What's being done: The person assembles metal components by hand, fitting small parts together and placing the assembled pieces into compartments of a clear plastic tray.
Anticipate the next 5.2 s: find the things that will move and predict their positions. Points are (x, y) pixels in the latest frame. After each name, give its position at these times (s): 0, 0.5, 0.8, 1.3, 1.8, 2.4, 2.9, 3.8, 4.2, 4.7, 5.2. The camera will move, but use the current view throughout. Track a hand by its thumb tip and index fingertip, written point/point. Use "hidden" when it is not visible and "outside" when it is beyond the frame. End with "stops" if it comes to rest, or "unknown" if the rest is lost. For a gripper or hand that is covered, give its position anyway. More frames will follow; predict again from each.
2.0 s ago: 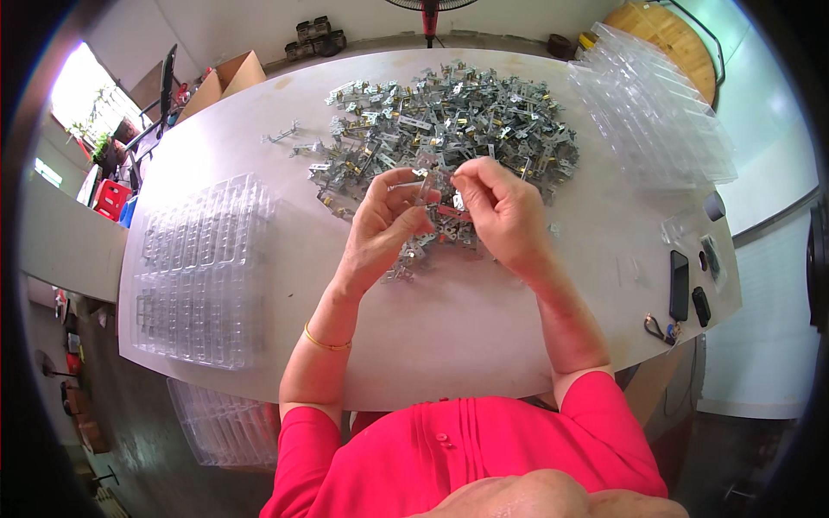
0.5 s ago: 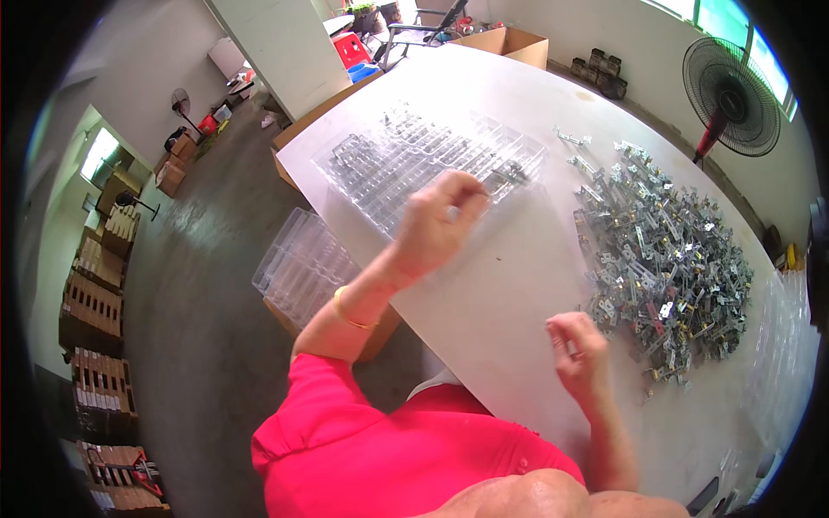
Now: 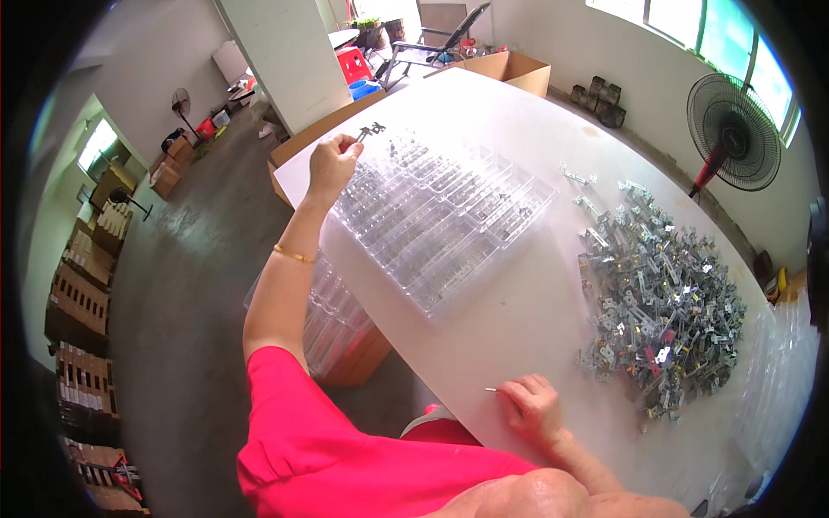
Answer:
slotted metal bracket: (364, 135) (405, 134) (408, 136) hidden hidden hidden hidden hidden hidden hidden hidden
slotted metal bracket: (600, 283) (600, 283) (600, 283) (600, 283) (600, 283) (600, 283) (600, 283) (600, 283) (600, 283) (578, 271) (560, 291)
thin metal pin: (491, 390) (479, 390) (479, 390) (477, 388) (479, 390) (467, 392) stops
left hand: (361, 145)/(356, 146) (403, 139)/(396, 140) (405, 142)/(399, 141) (405, 143)/(399, 140) (448, 154)/(453, 139) outside outside outside (626, 396)/(630, 398) (569, 286)/(573, 268) (546, 297)/(548, 287)
right hand: (507, 392)/(504, 390) (495, 398)/(490, 393) (495, 400)/(492, 393) (496, 399)/(492, 392) (492, 396)/(489, 391) (482, 402)/(486, 402) (477, 400)/(478, 397) (472, 412)/(477, 406) (478, 406)/(484, 402) stops

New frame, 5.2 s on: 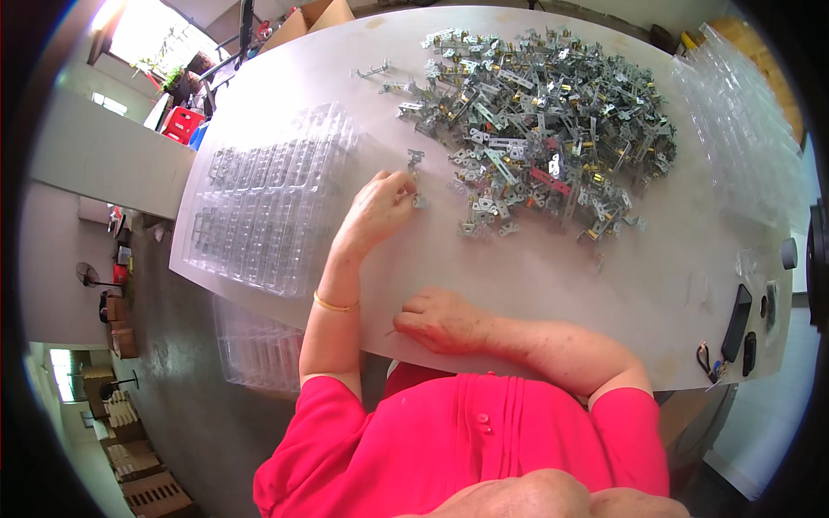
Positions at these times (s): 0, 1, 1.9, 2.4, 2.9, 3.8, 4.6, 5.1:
slotted metal bracket: (416, 179) (474, 141) (508, 152) (505, 148) (500, 145) (503, 175) (503, 152) (486, 133)
thin metal pin: (390, 333) (497, 151) (522, 144) (544, 131) (522, 149) (523, 153) (543, 131) (526, 140)
left hand: (407, 193)/(404, 183) (469, 154)/(456, 150) (503, 165)/(497, 148) (497, 147)/(486, 145) (490, 148)/(477, 142) (503, 178)/(495, 162) (461, 131)/(489, 133) (459, 126)/(485, 124)
right hand: (408, 333)/(408, 329) (507, 161)/(509, 159) (525, 155)/(528, 152) (546, 139)/(545, 142) (528, 152)/(528, 157) (537, 152)/(523, 163) (544, 141)/(539, 143) (535, 138)/(528, 144)

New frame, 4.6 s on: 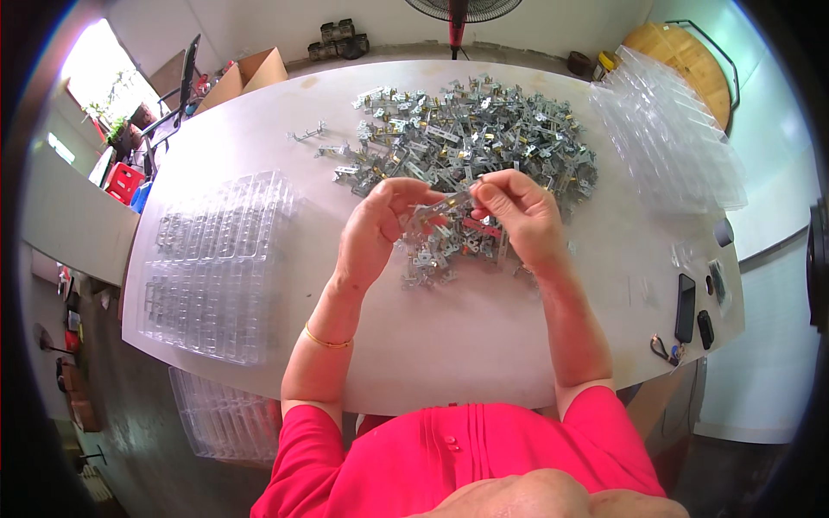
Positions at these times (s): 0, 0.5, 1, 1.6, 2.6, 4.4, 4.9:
slotted metal bracket: (440, 208) (424, 193) (427, 214) (433, 205) (424, 208) (441, 202) (446, 216)
thin metal pin: (474, 184) (459, 194) (443, 206) (443, 205) (445, 201) (470, 184) (459, 203)
left hand: (400, 192)/(425, 191) (398, 188)/(421, 183) (421, 201)/(428, 223) (431, 214)/(425, 226) (412, 198)/(418, 223) (435, 216)/(435, 219) (440, 221)/(434, 211)
right hand: (476, 193)/(471, 195) (467, 191)/(461, 197) (452, 212)/(451, 214) (451, 216)/(454, 204) (455, 209)/(455, 205) (482, 189)/(481, 187) (465, 210)/(469, 206)

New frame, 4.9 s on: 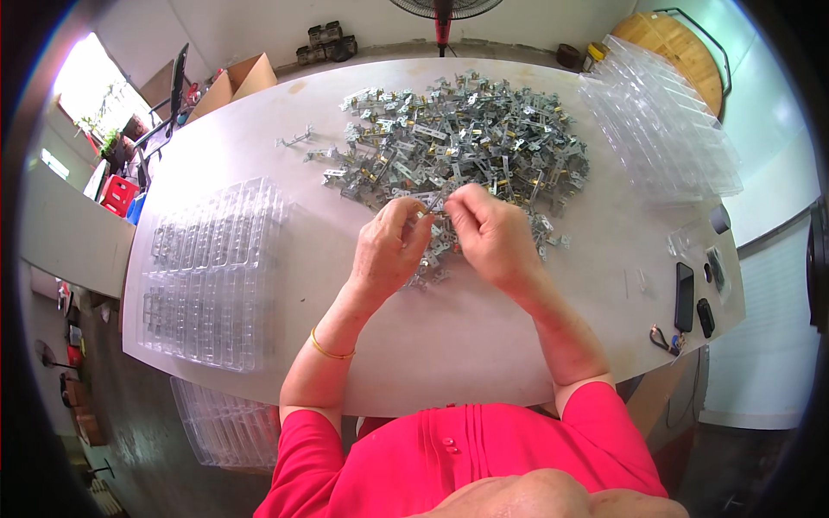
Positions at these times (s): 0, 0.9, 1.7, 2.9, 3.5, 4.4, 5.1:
slotted metal bracket: (431, 214) (461, 215) (153, 272) hidden hidden hidden hidden
slotted metal bracket: hidden hidden hidden hidden hidden (374, 248) (340, 230)
thin metal pin: (444, 201) (472, 187) (365, 353) (359, 360) (358, 402) stops
left hand: (426, 219)/(420, 210) (451, 236)/(443, 219) (157, 293)/(158, 292) (168, 289)/(163, 289) (412, 269)/(405, 255) (356, 237)/(358, 237) (315, 238)/(324, 242)
right hand: (450, 207)/(454, 203) (480, 185)/(474, 185) (375, 346)/(372, 344) (377, 357)/(372, 355) (379, 399)/(372, 394) (370, 397)/(371, 390) (373, 393)/(370, 389)

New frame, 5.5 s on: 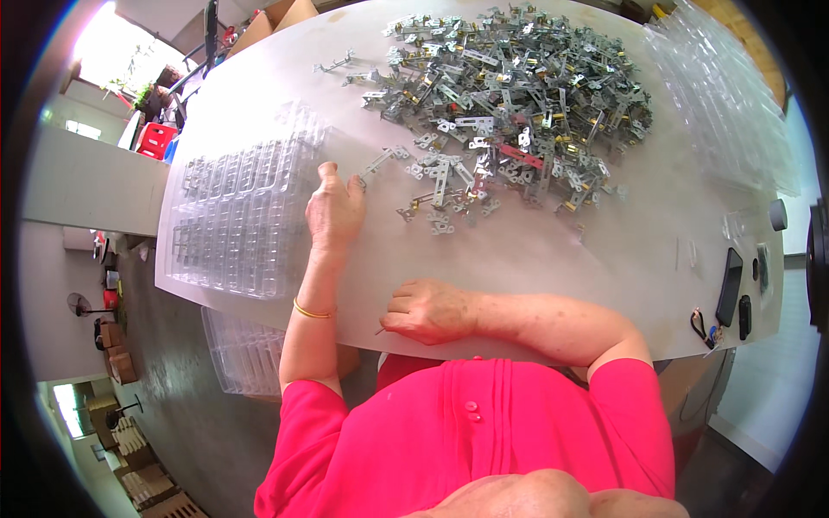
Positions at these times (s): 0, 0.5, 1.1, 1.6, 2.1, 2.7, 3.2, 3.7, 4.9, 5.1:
slotted metal bracket: (424, 202) (443, 193) (406, 157) (403, 177) (451, 170) (469, 189) (474, 189) (466, 186) (490, 215) (482, 199)
thin metal pin: (380, 332) (380, 331) (397, 249) (410, 225) (464, 167) (471, 185) (499, 170) (479, 185) (505, 178) (502, 195)
left hand: (354, 177)/(342, 178) (453, 172)/(430, 175) (393, 133)/(404, 141) (399, 145)/(407, 152) (447, 174)/(451, 170) (457, 198)/(452, 189) (459, 190)/(460, 188) (445, 179)/(451, 181) (482, 221)/(475, 217) (467, 193)/(463, 200)
right hand: (398, 331)/(398, 324) (397, 332)/(398, 325) (411, 255)/(410, 248) (421, 229)/(421, 223) (471, 179)/(476, 176) (475, 200)/(476, 182) (497, 185)/(498, 180) (484, 199)/(486, 196) (506, 185)/(500, 186) (504, 200)/(506, 194)

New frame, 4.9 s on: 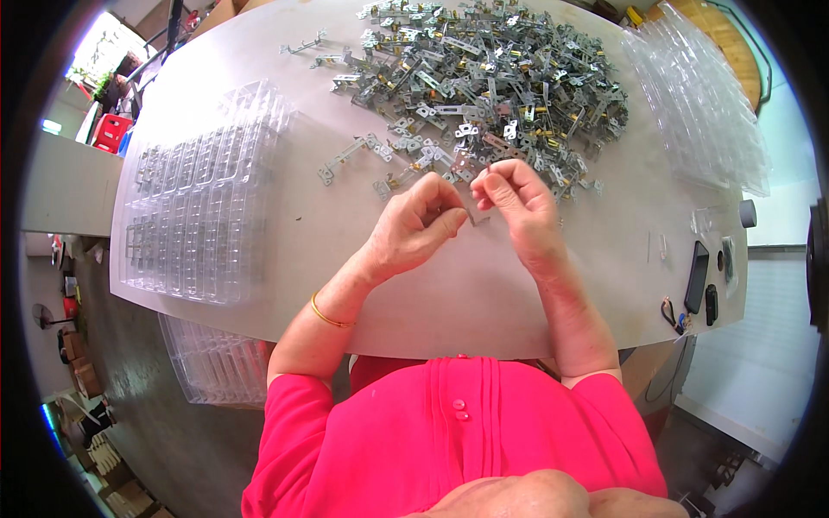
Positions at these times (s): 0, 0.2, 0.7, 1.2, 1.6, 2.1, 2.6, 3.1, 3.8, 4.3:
slotted metal bracket: (466, 207) (458, 191) (443, 197) (436, 168) (401, 168) (406, 167) (423, 167) (421, 168) (410, 162) (428, 165)
thin metal pin: (487, 170) (487, 187) (481, 182) (479, 170) (425, 144) (429, 148) (428, 157) (452, 128) (440, 153) (443, 157)
left hand: (461, 214)/(454, 210) (447, 185)/(441, 192) (419, 163)/(445, 182) (413, 164)/(432, 147) (383, 147)/(406, 163) (393, 149)/(410, 167) (414, 162)/(421, 178) (406, 156)/(418, 177) (391, 151)/(410, 172) (413, 160)/(424, 183)
right hand: (488, 178)/(481, 179) (488, 193)/(491, 187) (487, 191)/(485, 185) (483, 178)/(473, 176) (434, 153)/(437, 154) (435, 157)/(440, 156) (438, 162)/(445, 149) (458, 143)/(462, 140) (452, 160)/(453, 161) (457, 159)/(458, 161)

